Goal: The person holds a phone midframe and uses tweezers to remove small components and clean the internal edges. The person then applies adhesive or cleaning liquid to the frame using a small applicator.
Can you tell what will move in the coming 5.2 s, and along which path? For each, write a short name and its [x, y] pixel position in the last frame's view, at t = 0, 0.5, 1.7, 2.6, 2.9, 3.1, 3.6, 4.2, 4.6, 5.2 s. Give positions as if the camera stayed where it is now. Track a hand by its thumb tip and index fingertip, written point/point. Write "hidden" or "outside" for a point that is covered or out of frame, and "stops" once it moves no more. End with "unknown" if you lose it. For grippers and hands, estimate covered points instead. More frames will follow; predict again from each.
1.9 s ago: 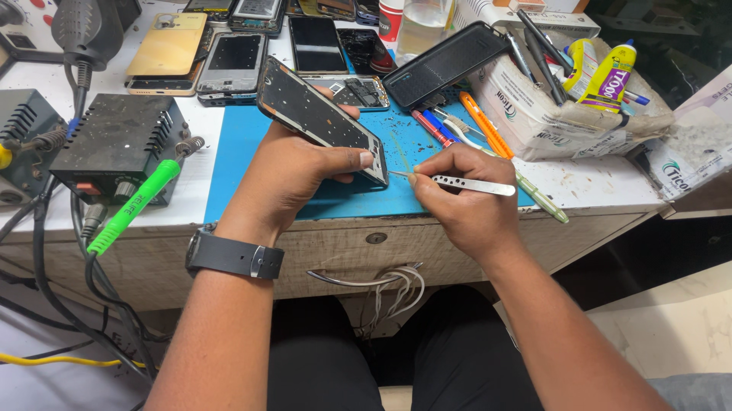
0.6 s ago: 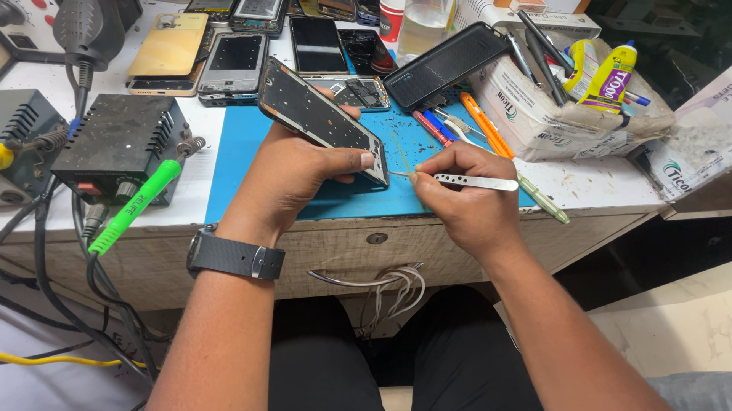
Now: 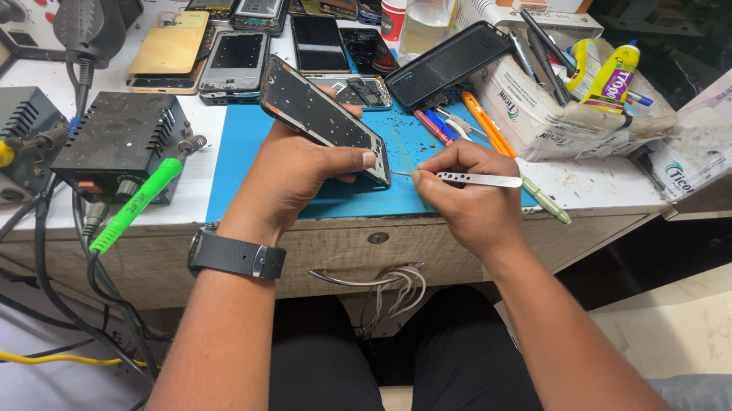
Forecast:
black phone midframe: [325, 119] [322, 119] [323, 118] [325, 119] [325, 118] [325, 120] [325, 119] [327, 123] [329, 123] [344, 112]
perforated metal tweezers: [456, 177] [457, 177] [455, 176] [457, 176] [454, 175] [453, 176] [456, 166] [479, 163] [523, 119] [436, 102]
left hand: [371, 157]/[343, 97] [368, 157]/[337, 96] [369, 156]/[341, 99] [369, 158]/[340, 99] [370, 158]/[341, 99] [371, 158]/[343, 101] [371, 156]/[338, 95] [370, 163]/[341, 97] [370, 163]/[342, 97] [387, 159]/[367, 82]
right hand: [419, 176]/[424, 172] [419, 177]/[424, 174] [418, 174]/[423, 171] [420, 175]/[425, 173] [419, 173]/[422, 172] [416, 172]/[421, 170] [420, 154]/[426, 151] [455, 156]/[450, 150] [504, 114]/[493, 101] [408, 103]/[398, 90]

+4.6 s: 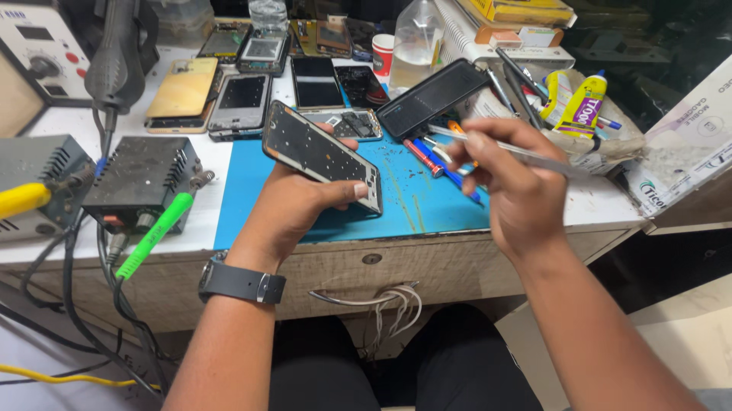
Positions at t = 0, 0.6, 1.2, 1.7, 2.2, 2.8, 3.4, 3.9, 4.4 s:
black phone midframe: [321, 154] [334, 144] [334, 138] [334, 140] [331, 143] stops
perforated metal tweezers: [498, 146] [420, 131] [413, 133] [433, 117] [464, 160] [453, 173] [449, 177] [456, 170] [448, 174]
left hand: [360, 189]/[333, 129] [375, 186]/[356, 116] [373, 182]/[356, 121] [375, 184]/[351, 120] [374, 186]/[340, 109] [373, 182]/[336, 119] stops
right hand: [479, 142]/[470, 130] [394, 133]/[385, 121] [387, 140]/[376, 124] [408, 114]/[406, 98] [425, 167]/[429, 158] [415, 181]/[424, 181] [411, 183]/[420, 184] [416, 176]/[422, 176] [410, 182]/[419, 183]

